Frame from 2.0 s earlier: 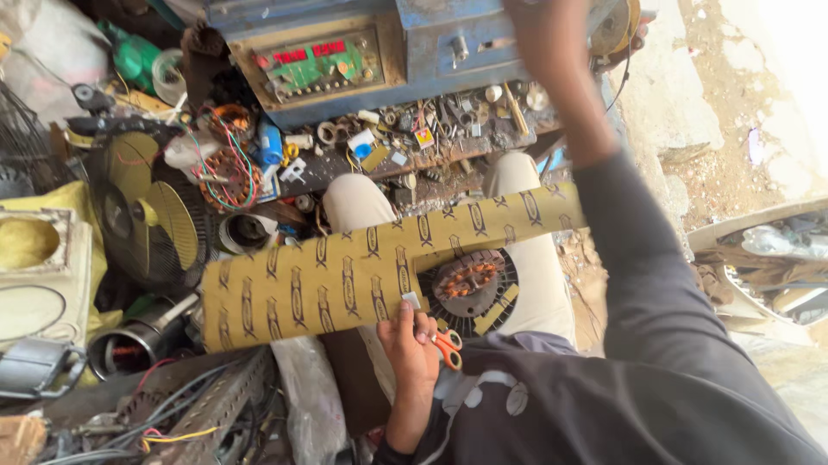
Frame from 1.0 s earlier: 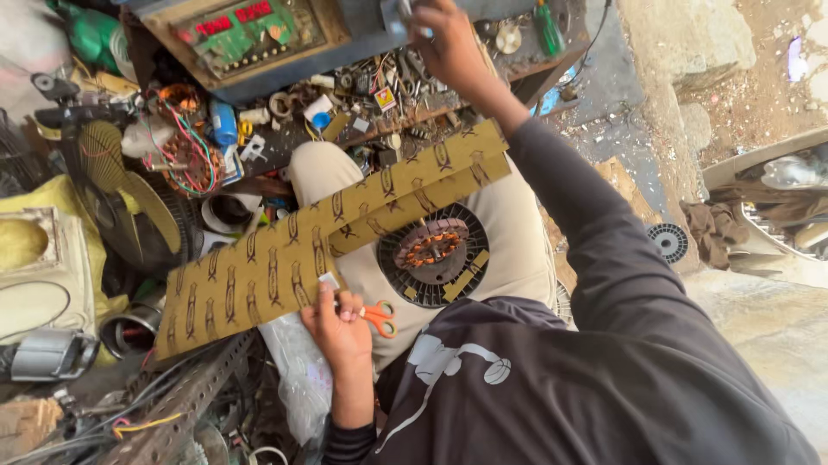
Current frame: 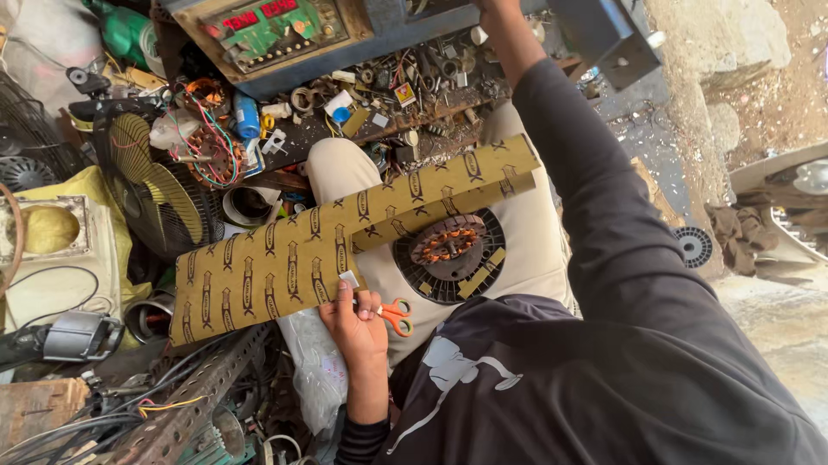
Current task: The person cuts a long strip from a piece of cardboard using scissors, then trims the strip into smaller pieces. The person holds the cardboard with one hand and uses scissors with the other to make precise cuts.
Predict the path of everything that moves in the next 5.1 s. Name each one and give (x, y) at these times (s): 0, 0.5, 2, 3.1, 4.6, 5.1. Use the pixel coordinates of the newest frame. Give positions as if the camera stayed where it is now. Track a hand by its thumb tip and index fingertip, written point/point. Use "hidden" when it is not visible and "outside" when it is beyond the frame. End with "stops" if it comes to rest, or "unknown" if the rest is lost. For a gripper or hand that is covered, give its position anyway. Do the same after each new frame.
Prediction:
yellow printed cardboard sheet: (330, 245) (327, 244) (308, 247) (327, 211) (324, 247) (322, 252)
orange-handled scissors: (391, 314) (389, 314) (381, 286) (442, 274) (439, 270) (440, 267)
small white template piece: (348, 279) (345, 279) (334, 259) (366, 233) (394, 238) (390, 244)
left hand: (344, 283)/(349, 295) (340, 284)/(339, 283) (328, 266)/(327, 272) (359, 240)/(362, 236) (391, 245)/(391, 242) (386, 251)/(389, 252)
right hand: outside outside (480, 129)/(484, 131) (434, 290)/(426, 267) (429, 293)/(428, 279) (429, 293)/(433, 281)

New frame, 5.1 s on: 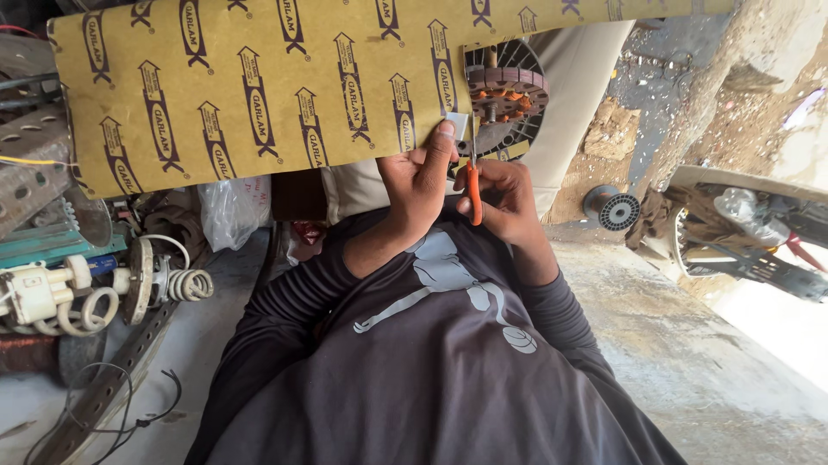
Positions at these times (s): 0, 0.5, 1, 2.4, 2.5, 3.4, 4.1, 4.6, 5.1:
yellow printed cardboard sheet: (356, 78) (352, 81) (357, 84) (514, 63) (505, 68) (482, 77) (475, 72) stops
orange-handled scissors: (474, 178) (472, 169) (543, 145) (515, 163) stops
small white template piece: (455, 125) (455, 125) (455, 131) (459, 140) (452, 144) (429, 156) stops
left hand: (447, 131)/(446, 133) (444, 133)/(447, 141) (445, 135)/(443, 128) (457, 136)/(463, 106) (449, 142)/(453, 113) (427, 166)/(425, 146) (422, 163)/(415, 147) (410, 154)/(415, 145) (419, 163)/(418, 146)
right hand: (456, 205)/(462, 191) (460, 198)/(461, 182) (530, 156)/(545, 146) (547, 314)/(545, 281) (532, 248)/(540, 222) (439, 162)/(435, 159) (452, 162)/(449, 146) stops

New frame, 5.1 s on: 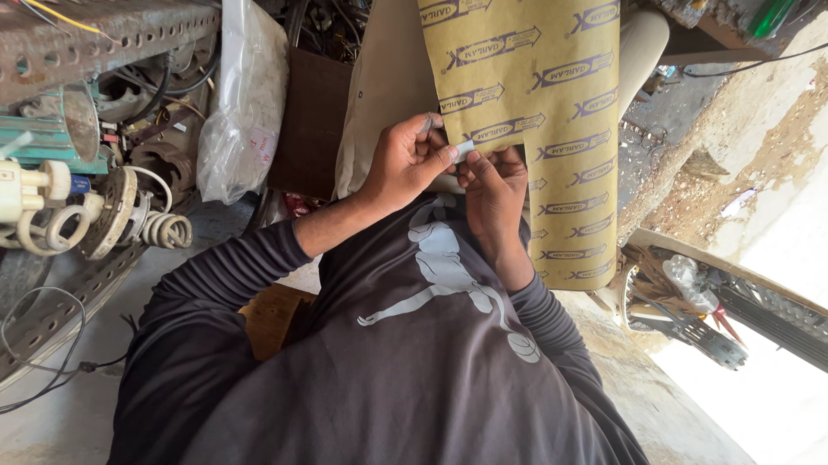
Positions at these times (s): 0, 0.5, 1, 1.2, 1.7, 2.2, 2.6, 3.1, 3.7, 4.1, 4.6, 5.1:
yellow printed cardboard sheet: (530, 78) (531, 84) (535, 90) (533, 93) (554, 127) (543, 115) (534, 106) (521, 90) (505, 84) (505, 80) (497, 75) (504, 73)
orange-handled scissors: (527, 178) (527, 178) (527, 178) (527, 178) (527, 178) (530, 177) (516, 195) (529, 222) (483, 210) (482, 196) stops
small white template piece: (463, 150) (464, 151) (465, 151) (466, 148) (465, 147) (458, 144) (460, 141) (451, 134) (447, 143) (450, 146) stops
left hand: (454, 150)/(455, 135) (455, 150)/(456, 133) (453, 144)/(458, 138) (457, 153)/(459, 135) (458, 148)/(460, 136) (452, 146)/(453, 131) (453, 141)/(453, 130) (445, 134)/(444, 128) (441, 144)/(440, 130) stops
right hand: (475, 156)/(481, 147) (474, 158)/(482, 147) (476, 157)/(485, 146) (475, 156)/(485, 145) (529, 188)/(538, 172) (515, 186)/(522, 181) (504, 213)/(527, 178) (519, 240)/(507, 228) (481, 239)/(467, 223) (479, 224)/(464, 210) (472, 227)/(460, 214) (474, 224)/(468, 209)

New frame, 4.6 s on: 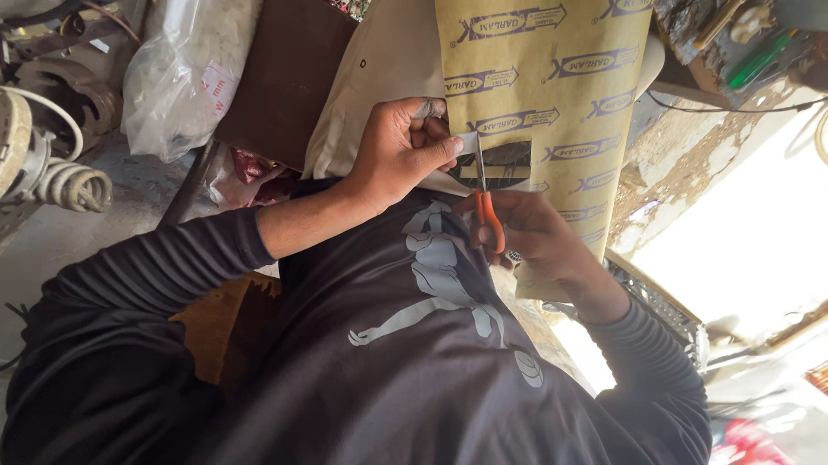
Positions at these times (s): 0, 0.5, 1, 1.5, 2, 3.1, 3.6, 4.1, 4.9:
yellow printed cardboard sheet: (543, 78) (553, 78) (540, 67) (544, 69) (543, 70) (547, 61) (554, 66) (552, 78) (548, 71)
orange-handled scissors: (485, 200) (480, 195) (481, 193) (485, 188) (480, 183) (487, 178) (494, 180) (490, 177) (482, 171)
small white template piece: (467, 142) (467, 147) (464, 147) (463, 140) (461, 142) (458, 121) stops
left hand: (460, 141)/(460, 131) (462, 146)/(464, 132) (459, 146)/(459, 132) (461, 141)/(459, 129) (456, 143)/(451, 133) (452, 124)/(453, 123) stops
right hand: (477, 236)/(460, 216) (471, 230)/(463, 210) (482, 224)/(459, 207) (483, 221)/(463, 199) (482, 221)/(463, 196) (483, 215)/(473, 196) (486, 216)/(478, 196) (485, 213)/(475, 194) (479, 205)/(471, 184)

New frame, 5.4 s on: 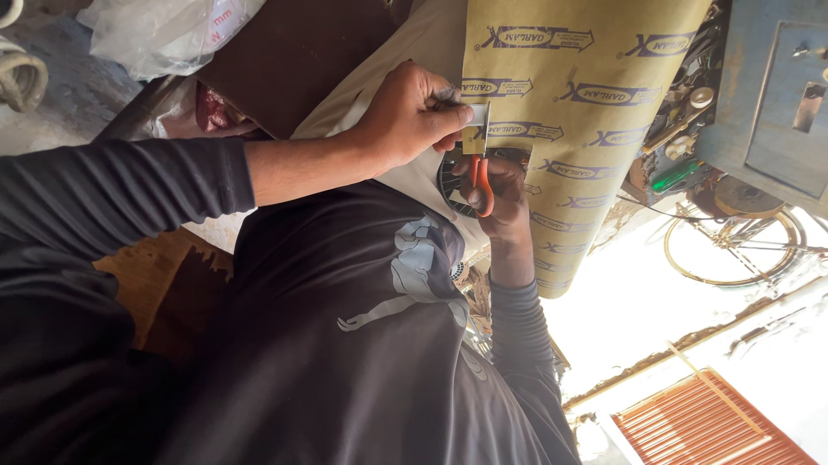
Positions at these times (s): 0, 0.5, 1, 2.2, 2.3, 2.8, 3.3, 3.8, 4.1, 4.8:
yellow printed cardboard sheet: (567, 90) (564, 89) (576, 86) (566, 137) (565, 134) (569, 133) (571, 132) (573, 136) (574, 135) (567, 126)
orange-handled scissors: (481, 165) (479, 161) (679, 121) (481, 193) (478, 183) stops
small white template piece: (476, 115) (473, 116) (488, 121) (481, 147) (481, 149) (492, 121) (494, 127) (495, 125) (497, 125) (490, 119)
left hand: (470, 112)/(465, 126) (469, 112)/(464, 126) (480, 127)/(473, 138) (477, 144)/(470, 153) (477, 145)/(469, 154) (489, 119)/(482, 111) (489, 123)/(487, 108) (491, 121)/(489, 108) (494, 120)/(490, 109) (487, 114)/(479, 117)
right hand: (471, 199)/(466, 171) (466, 182)/(459, 165) (655, 146)/(721, 102) (474, 229)/(458, 200) (467, 211)/(458, 200) (454, 211)/(445, 187) (461, 220)/(447, 193) stops

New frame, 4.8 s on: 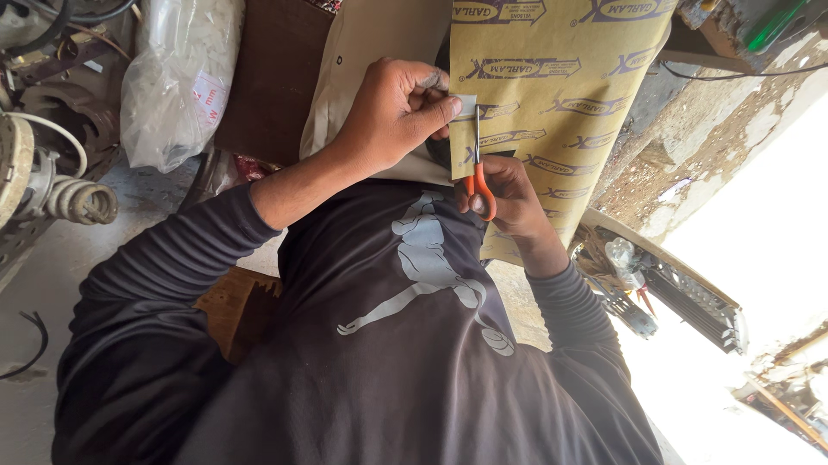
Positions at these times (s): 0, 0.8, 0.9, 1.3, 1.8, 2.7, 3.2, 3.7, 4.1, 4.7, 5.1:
yellow printed cardboard sheet: (550, 84) (543, 74) (540, 71) (537, 59) (531, 45) (561, 12) (541, 26) (541, 29) (543, 23) outside outside
orange-handled scissors: (477, 168) (468, 176) (476, 163) (479, 151) (488, 144) (491, 142) (487, 138) (490, 130) stops
small white template piece: (464, 106) (457, 105) (458, 108) (457, 109) (459, 111) (463, 81) (461, 69) (465, 70) (467, 81) (454, 41) (451, 42)
left hand: (459, 103)/(455, 108) (452, 101)/(451, 107) (452, 101)/(451, 109) (452, 107)/(453, 111) (454, 115)/(454, 118) (456, 84)/(453, 80) (453, 70)/(450, 81) (459, 71)/(455, 83) (461, 79)/(455, 93) (445, 46)/(441, 36) (445, 46)/(442, 34)
right hand: (475, 205)/(462, 188) (460, 195)/(447, 174) (464, 194)/(448, 172) (476, 190)/(460, 176) (486, 184)/(484, 169) (488, 181)/(482, 165) (483, 173)/(477, 159) (488, 169)/(471, 150) (496, 165)/(487, 152) (480, 163)/(482, 155) (483, 164)/(485, 155)

